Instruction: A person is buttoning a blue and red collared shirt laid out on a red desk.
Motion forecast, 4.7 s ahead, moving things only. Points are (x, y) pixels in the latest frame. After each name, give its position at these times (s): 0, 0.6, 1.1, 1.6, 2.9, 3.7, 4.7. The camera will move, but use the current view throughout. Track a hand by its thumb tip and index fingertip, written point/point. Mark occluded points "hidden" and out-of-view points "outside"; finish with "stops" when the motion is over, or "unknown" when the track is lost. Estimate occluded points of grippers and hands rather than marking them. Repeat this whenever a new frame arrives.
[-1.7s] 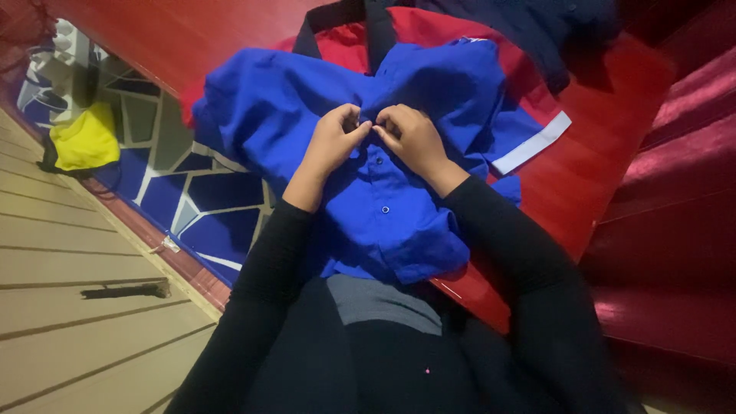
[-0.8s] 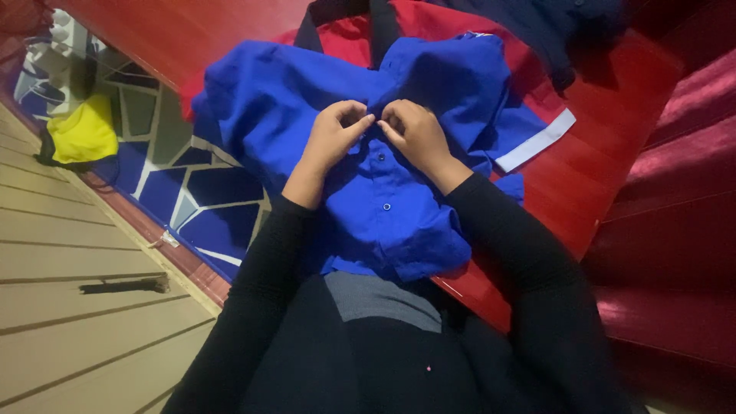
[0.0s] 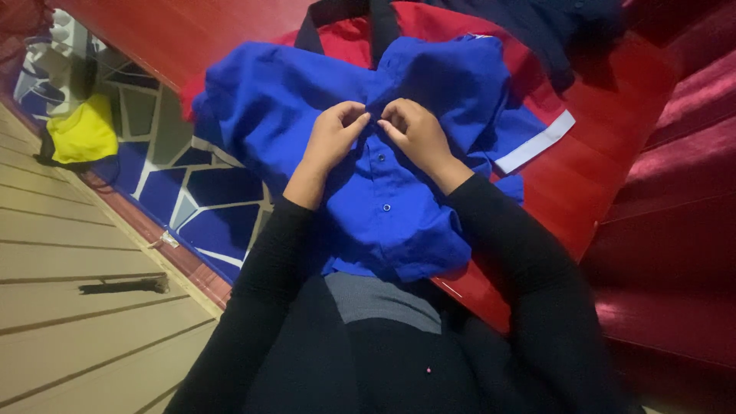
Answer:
left hand: (367, 117)/(364, 111) (369, 119)/(365, 115) (370, 120)/(367, 115) (368, 118)/(368, 113) (369, 120)/(369, 111) (373, 131)/(368, 128) (370, 126)/(371, 115)
right hand: (380, 125)/(388, 119) (380, 126)/(386, 117) (380, 126)/(386, 118) (383, 124)/(389, 116) (387, 119)/(390, 117) (384, 113)/(394, 117) (389, 112)/(393, 111)

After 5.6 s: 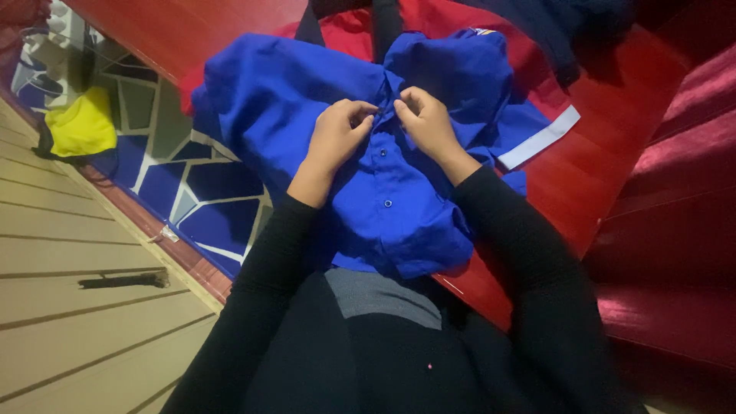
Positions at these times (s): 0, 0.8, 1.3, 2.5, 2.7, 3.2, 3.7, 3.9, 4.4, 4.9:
left hand: (372, 120)/(373, 109) (386, 151)/(375, 146) (375, 146)/(368, 151) (372, 143)/(364, 149) (373, 142)/(363, 150) (373, 142)/(364, 148) (374, 142)/(362, 149) (373, 143)/(367, 147) (377, 150)/(371, 149) (377, 153)/(363, 151)
right hand: (396, 102)/(399, 104) (416, 83)/(411, 89) (386, 124)/(389, 129) (378, 153)/(382, 145) (379, 153)/(381, 145) (378, 152)/(381, 145) (378, 151)/(381, 144) (380, 149)/(382, 141) (385, 149)/(383, 141) (387, 153)/(385, 148)

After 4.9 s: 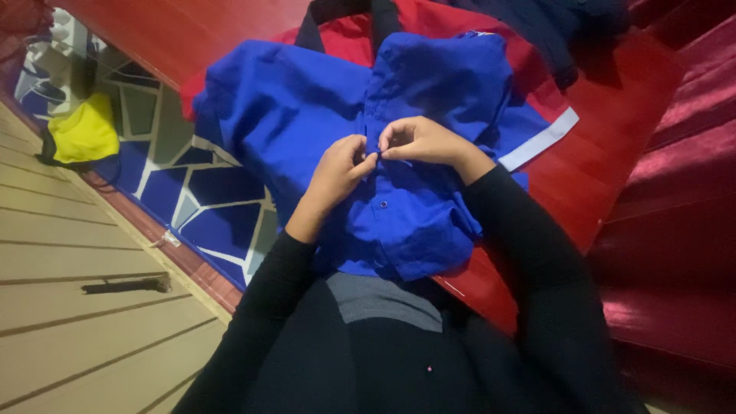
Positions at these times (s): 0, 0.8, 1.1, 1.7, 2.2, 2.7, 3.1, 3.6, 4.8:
left hand: (377, 157)/(363, 155) (373, 149)/(361, 148) (373, 148)/(364, 147) (370, 145)/(362, 148) stops

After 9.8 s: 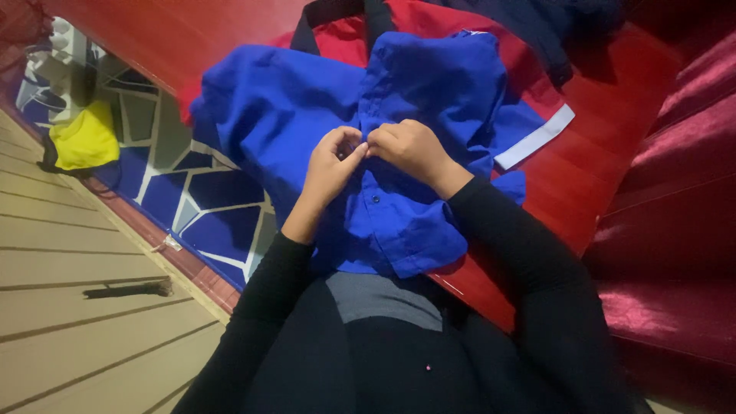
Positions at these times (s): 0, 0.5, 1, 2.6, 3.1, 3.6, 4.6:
right hand: (369, 155)/(375, 145) (369, 155)/(379, 141) (370, 154)/(378, 140) outside (572, 409)/(580, 392) (555, 396)/(569, 385) (543, 374)/(559, 374)

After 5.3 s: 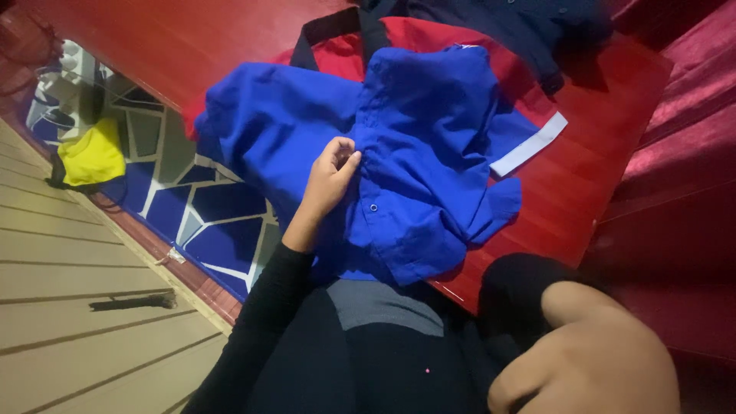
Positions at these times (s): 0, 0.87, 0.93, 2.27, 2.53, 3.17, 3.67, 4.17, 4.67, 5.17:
right hand: (558, 412)/(564, 402) outside/(571, 409) outside/(573, 409) outside outside outside outside outside outside outside

